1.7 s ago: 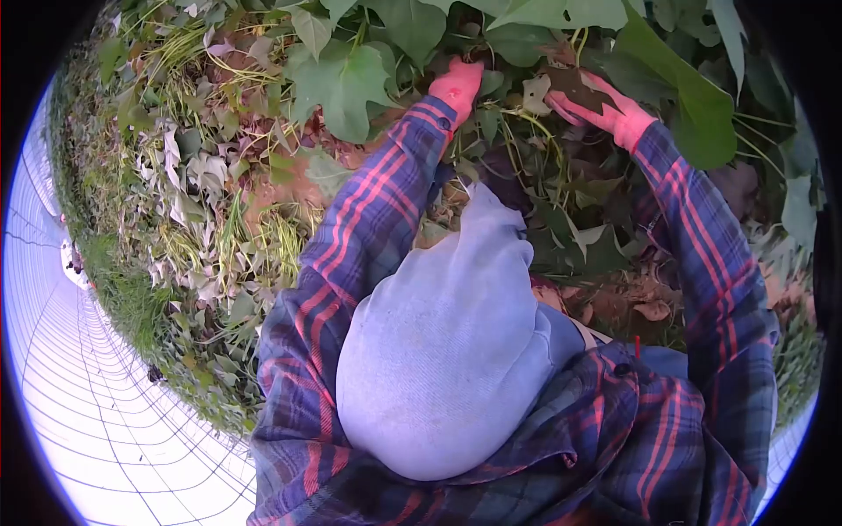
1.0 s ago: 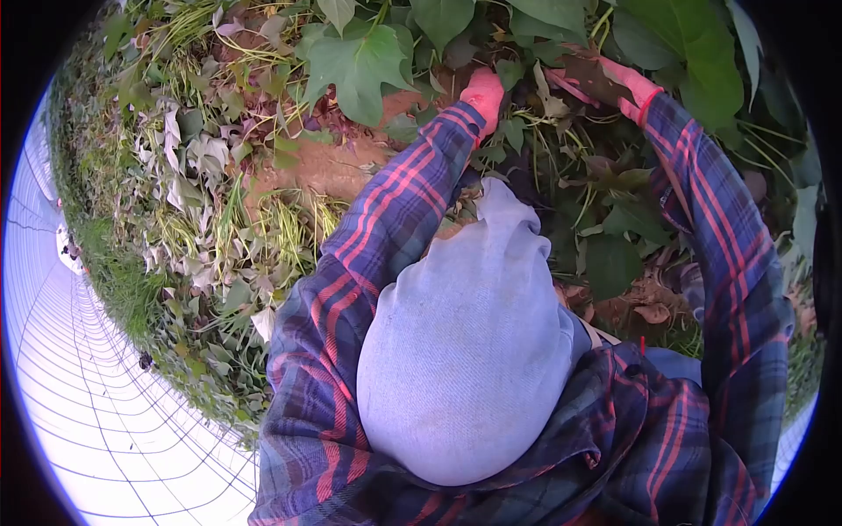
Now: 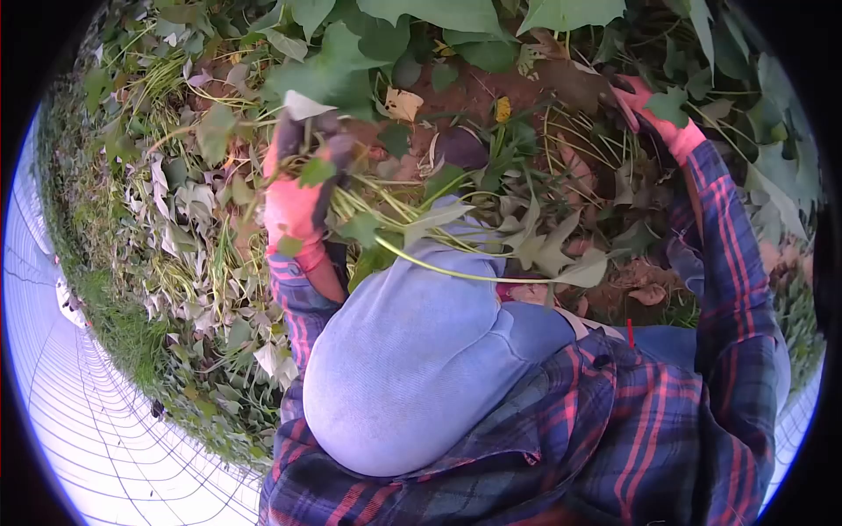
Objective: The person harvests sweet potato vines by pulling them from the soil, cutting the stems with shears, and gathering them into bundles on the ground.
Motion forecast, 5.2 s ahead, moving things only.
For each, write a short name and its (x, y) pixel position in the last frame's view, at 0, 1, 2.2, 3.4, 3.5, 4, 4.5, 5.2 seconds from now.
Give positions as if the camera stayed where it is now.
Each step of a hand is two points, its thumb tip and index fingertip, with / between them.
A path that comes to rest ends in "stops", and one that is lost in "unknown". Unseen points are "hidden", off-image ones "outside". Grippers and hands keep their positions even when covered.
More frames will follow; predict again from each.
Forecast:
pink-handled shears: (618, 95) (523, 32) (523, 71) (555, 30) (561, 33) (460, 83) outside (739, 177)
large bundle of sweet potato vines: (401, 217) (410, 142) (436, 100) (384, 147) (378, 179) (366, 205) (345, 113) (345, 248)
left hand: (327, 140)/(325, 123) (364, 125)/(353, 107) (406, 22)/(397, 16) (336, 142)/(310, 126) (304, 175)/(282, 162) (294, 189)/(298, 168) (278, 90)/(259, 69) (311, 118)/(341, 47)
right hand: (611, 89)/(608, 76) (522, 17)/(509, 25) (517, 56)/(504, 53) (550, 33)/(543, 13) (541, 41)/(539, 16) (445, 68)/(446, 63) outside (738, 176)/(733, 177)

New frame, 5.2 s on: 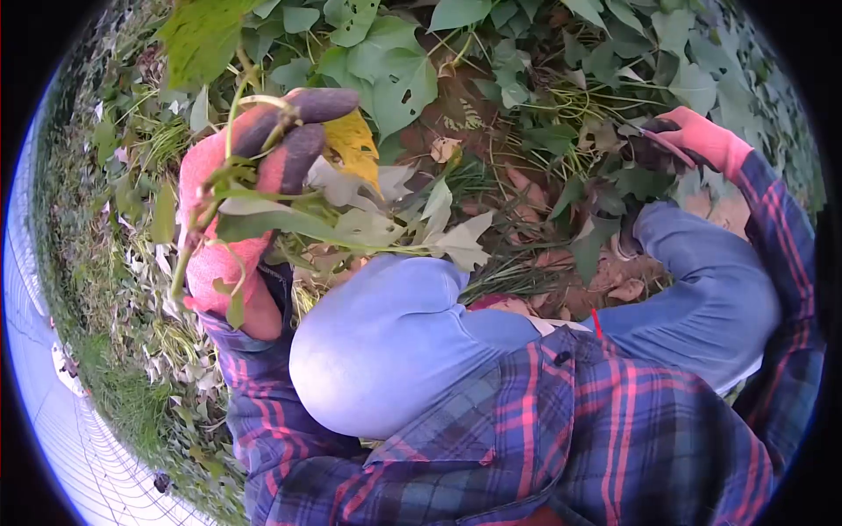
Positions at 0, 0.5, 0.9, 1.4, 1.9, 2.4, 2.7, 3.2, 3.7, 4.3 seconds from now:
pink-handled shears: (655, 137) (599, 50) (607, 65) (577, 65) (574, 67) (572, 71) (568, 73) (563, 77) (543, 77) (558, 78)
large bundle of sweet potato vines: (329, 204) (527, 140) (558, 171) (530, 162) (554, 146) (547, 149) (529, 168) (534, 165) (540, 175) (519, 178)
left hand: (312, 134)/(322, 105) (544, 75)/(531, 68) (570, 135)/(562, 120) (499, 110)/(489, 103) (527, 74)/(508, 51) (510, 88)/(509, 87) (494, 102)/(493, 108) (484, 92)/(493, 94) (506, 100)/(499, 95) (492, 130)/(486, 112)
right hand: (652, 135)/(651, 140) (586, 37)/(591, 53) (608, 58)/(600, 65) (571, 65)/(570, 73) (565, 63)/(572, 72) (567, 72)/(575, 82) (572, 81)/(584, 87) (549, 69)/(568, 81) (539, 74)/(541, 75) (556, 83)/(557, 88)

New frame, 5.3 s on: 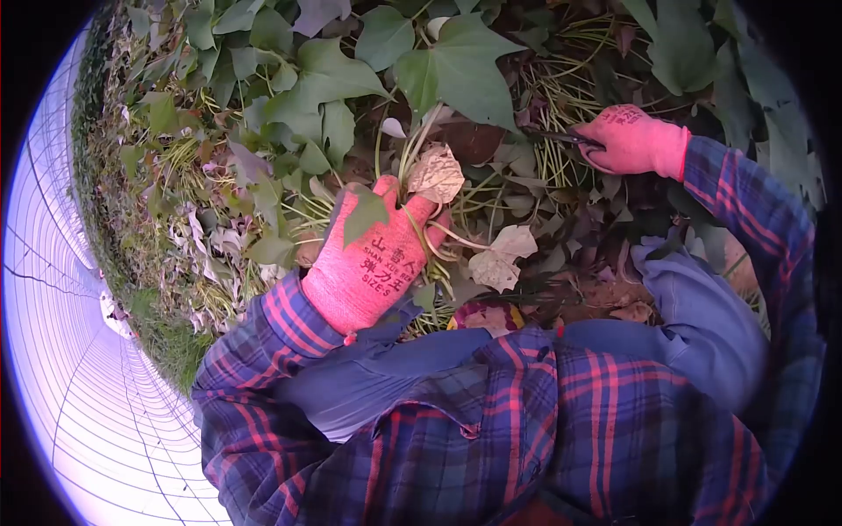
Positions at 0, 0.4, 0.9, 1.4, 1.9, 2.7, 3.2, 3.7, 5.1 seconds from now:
pink-handled shears: (568, 137) (567, 111) (590, 88) (574, 84) (588, 89) (558, 119) (556, 103) (561, 101) (585, 115)
large bundle of sweet potato vines: (454, 237) (501, 278) (520, 199) (536, 186) (530, 195) (480, 235) (510, 206) (532, 205) (520, 272)
left hand: (410, 245)/(429, 216) (448, 307)/(475, 298) (474, 143)/(491, 123) (508, 106)/(503, 97) (506, 122)/(510, 113) (436, 203)/(452, 188) (462, 141)/(472, 135) (497, 128)/(496, 122) (481, 285)/(504, 267)
right hand: (592, 149)/(583, 136) (573, 123)/(581, 126) (580, 84)/(587, 97) (564, 77)/(586, 95) (592, 102)/(592, 95) (566, 129)/(580, 127) (562, 110)/(583, 116) (568, 105)/(599, 113) (592, 130)/(613, 129)

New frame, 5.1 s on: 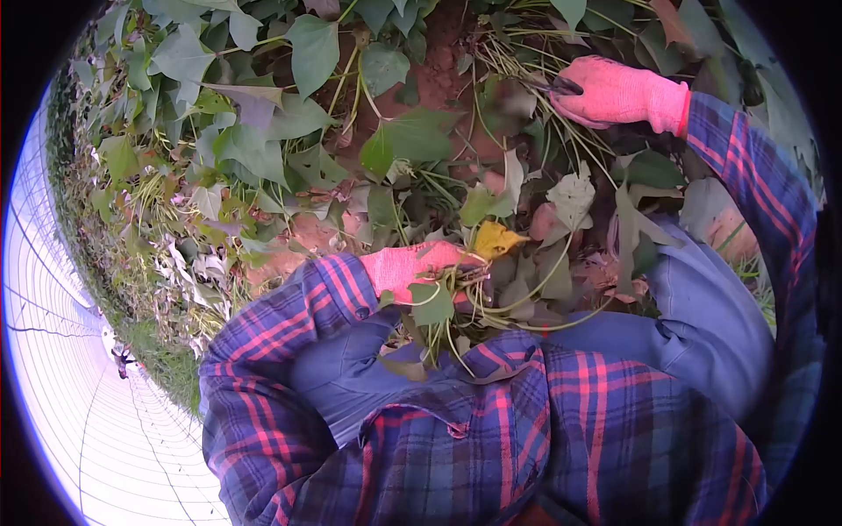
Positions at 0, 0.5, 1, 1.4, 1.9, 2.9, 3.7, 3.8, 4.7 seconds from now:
pink-handled shears: (553, 91) (523, 94) (514, 89) (513, 92) (560, 87) (536, 71) (535, 74) (540, 76) (548, 163)
large bundle of sweet potato vines: (500, 270) (511, 200) (517, 190) (516, 192) (516, 247) (527, 180) (529, 179) (528, 179) (513, 199)
left hand: (459, 289)/(482, 266) (459, 134)/(451, 127) (454, 98)/(462, 93) (440, 104)/(452, 101) (489, 268)/(512, 251) (462, 94)/(478, 83) (472, 108)/(473, 88) (468, 109)/(470, 91) (449, 154)/(459, 137)
right hand: (562, 106)/(586, 103) (527, 94)/(555, 90) (524, 95)/(536, 91) (527, 102)/(531, 91) (567, 93)/(586, 101) (561, 79)/(554, 67) (560, 86)/(548, 76) (567, 90)/(559, 79) (562, 165)/(581, 155)

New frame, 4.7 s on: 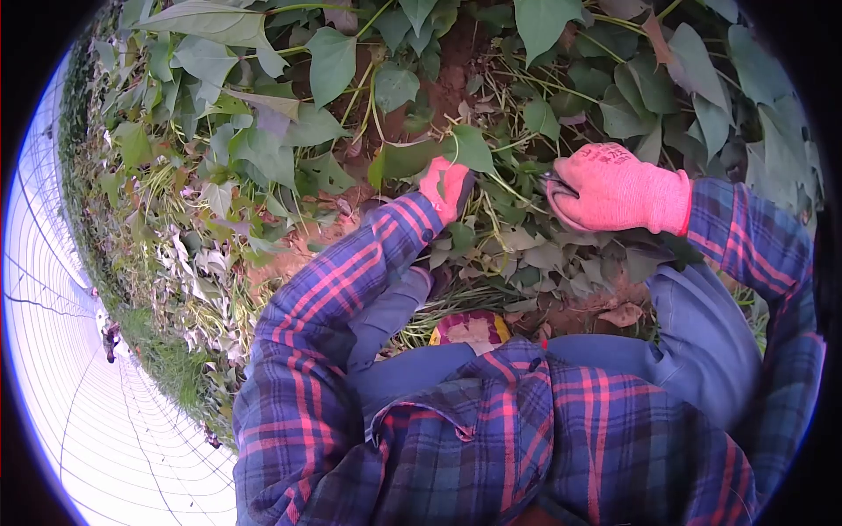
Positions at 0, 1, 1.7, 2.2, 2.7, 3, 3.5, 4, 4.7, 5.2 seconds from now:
pink-handled shears: (553, 189) (543, 100) (568, 90) (591, 111) (505, 78) (404, 43) outside outside (315, 115) (374, 57)
large bundle of sweet potato vines: (516, 221) (497, 261) (492, 232) (533, 182) (430, 206) (358, 99) (347, 71) (367, 4) (299, 205) (302, 323)
left hand: (457, 172)/(468, 156) (482, 209)/(500, 195) (468, 144)/(488, 148) (485, 85)/(500, 81) (345, 168)/(335, 123) (227, 105)/(223, 80) unknown
right hand: (566, 193)/(586, 184) (548, 97)/(553, 80) (586, 106)/(569, 94) (576, 95)/(559, 77) (538, 115)/(504, 66) (328, 75)/outside (214, 7)/outside outside (322, 137)/(284, 127) (364, 56)/(353, 48)

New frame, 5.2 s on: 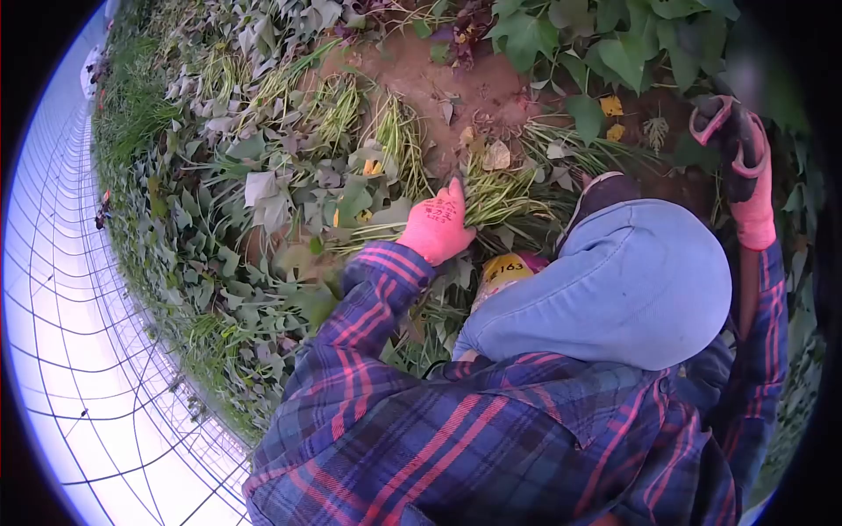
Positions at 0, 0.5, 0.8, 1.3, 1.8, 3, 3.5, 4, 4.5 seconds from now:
pink-handled shears: (724, 129) (759, 221) (768, 243) (762, 276) (768, 252) (771, 223) (759, 211) (749, 196) (782, 251)
large bundle of sweet potato vines: (454, 210) (577, 190) (577, 190) hidden hidden hidden hidden hidden hidden
small bunch of sweet potato vines: hidden hidden (740, 178) (730, 196) (707, 193) (705, 191) (702, 185) (703, 188) (717, 210)
left hand: (473, 226)/(449, 178) (483, 213)/(474, 196) (643, 161)/(630, 151) (750, 203)/(755, 197) (689, 181)/(714, 194) (727, 161)/(738, 167) (733, 173)/(742, 174) (734, 179)/(743, 177) (745, 195)/(750, 192)
right hand: (729, 126)/(716, 99) (757, 233)/(758, 236) (769, 240)/(768, 260) (765, 286)/(759, 299) (775, 238)/(765, 243) (778, 221)/(771, 221) (767, 201)/(762, 200) (754, 184)/(748, 186) (787, 246)/(784, 240)

